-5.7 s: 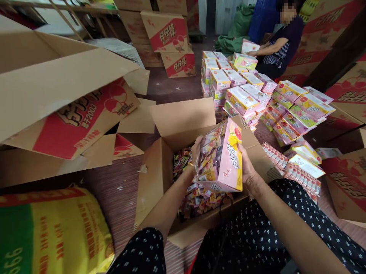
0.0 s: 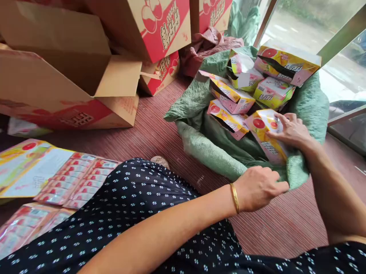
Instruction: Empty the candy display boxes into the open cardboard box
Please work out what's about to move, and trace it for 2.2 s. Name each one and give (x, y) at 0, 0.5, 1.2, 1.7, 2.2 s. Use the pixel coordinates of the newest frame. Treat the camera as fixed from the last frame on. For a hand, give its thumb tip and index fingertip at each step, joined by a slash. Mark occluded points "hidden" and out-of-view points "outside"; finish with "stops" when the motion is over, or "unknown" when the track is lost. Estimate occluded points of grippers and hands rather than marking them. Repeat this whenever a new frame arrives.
peach-pink grapefruit candy display box: (91, 185) (91, 185) (91, 185) (94, 183) (62, 179)
left hand: (277, 189)/(276, 190) (208, 177)/(217, 175) (101, 191)/(99, 172) (98, 187)/(101, 180) (57, 183)/(50, 181)

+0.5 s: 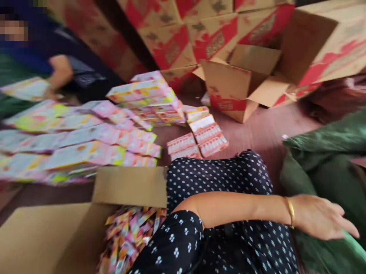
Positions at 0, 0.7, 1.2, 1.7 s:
peach-pink grapefruit candy display box: (213, 146) (213, 146) (212, 143) (216, 134)
left hand: (340, 230)/(347, 238) (214, 150)/(217, 139) (212, 146)/(214, 143) (213, 135)/(211, 132)

